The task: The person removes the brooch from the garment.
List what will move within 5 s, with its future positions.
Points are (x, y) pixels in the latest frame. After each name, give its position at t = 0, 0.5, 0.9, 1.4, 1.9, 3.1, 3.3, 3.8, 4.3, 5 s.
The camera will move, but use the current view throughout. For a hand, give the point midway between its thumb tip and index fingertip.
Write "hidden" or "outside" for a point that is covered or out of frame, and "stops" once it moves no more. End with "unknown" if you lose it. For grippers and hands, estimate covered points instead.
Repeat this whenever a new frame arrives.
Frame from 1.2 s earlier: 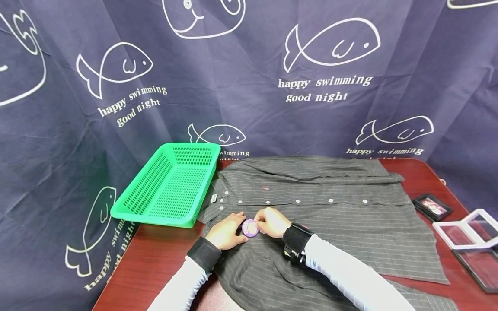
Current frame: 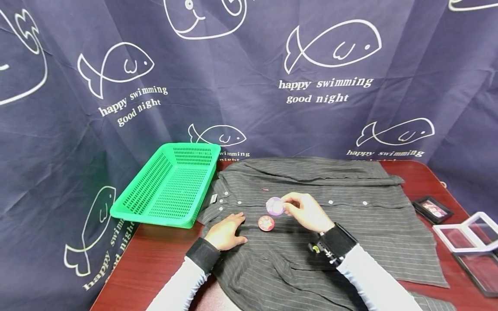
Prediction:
purple round badge: (275, 206) (292, 200) (295, 195) (299, 193) (298, 194) (292, 196) (291, 195) (288, 198) (286, 198) (284, 195)
right hand: (287, 207) (303, 200) (307, 194) (309, 194) (310, 194) (306, 198) (305, 199) (300, 204) (299, 203) (298, 190)

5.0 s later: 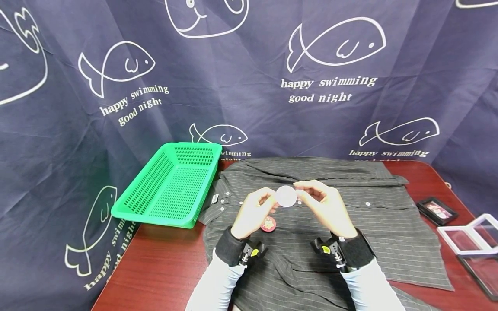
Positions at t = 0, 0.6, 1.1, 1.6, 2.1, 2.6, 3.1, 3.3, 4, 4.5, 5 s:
right hand: (301, 191) (294, 199) (294, 201) (294, 200) (295, 200) (295, 201) (295, 200) (296, 200) (298, 197) (305, 194) (302, 201)

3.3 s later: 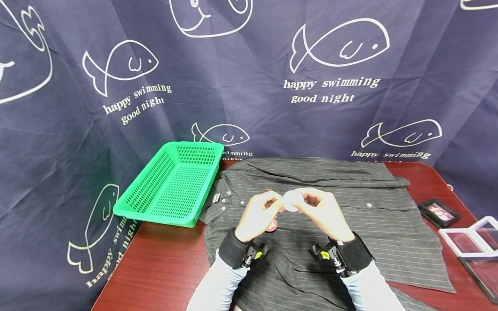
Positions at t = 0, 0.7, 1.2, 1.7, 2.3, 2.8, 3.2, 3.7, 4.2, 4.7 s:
purple round badge: (293, 200) (291, 199) (288, 197) (285, 195) (285, 200) (287, 201) (300, 197) (330, 192) (370, 192) (410, 201)
left hand: (290, 205) (289, 203) (286, 202) (281, 200) (282, 203) (283, 203) (283, 205) (276, 202) (267, 208) unknown
right hand: (298, 200) (300, 198) (307, 194) (304, 201) (298, 205) (301, 205) (315, 200) (345, 199) (384, 202) (423, 211)

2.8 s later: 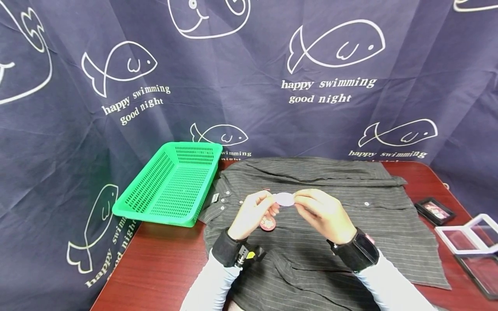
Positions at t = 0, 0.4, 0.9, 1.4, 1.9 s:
purple round badge: (285, 200) (298, 195) (327, 191) (366, 191) (406, 200)
left hand: (281, 202) (281, 204) (274, 201) (265, 208) unknown
right hand: (299, 203) (312, 199) (342, 198) (381, 200) (419, 209)

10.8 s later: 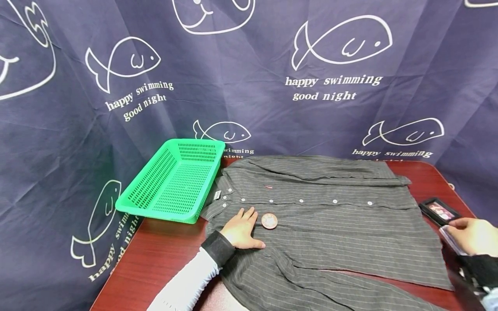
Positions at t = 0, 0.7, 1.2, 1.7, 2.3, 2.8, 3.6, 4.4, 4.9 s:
white hinged display case: (453, 241) (468, 240) stops
right hand: (460, 227) (389, 193) (336, 188) (308, 195) (287, 207) (279, 217) stops

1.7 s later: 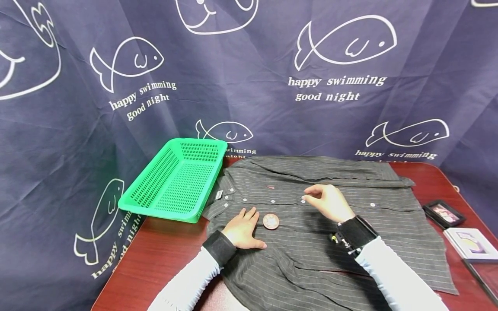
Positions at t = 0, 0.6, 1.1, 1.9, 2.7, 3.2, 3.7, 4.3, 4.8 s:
right hand: (310, 196) (288, 208) (281, 218) stops

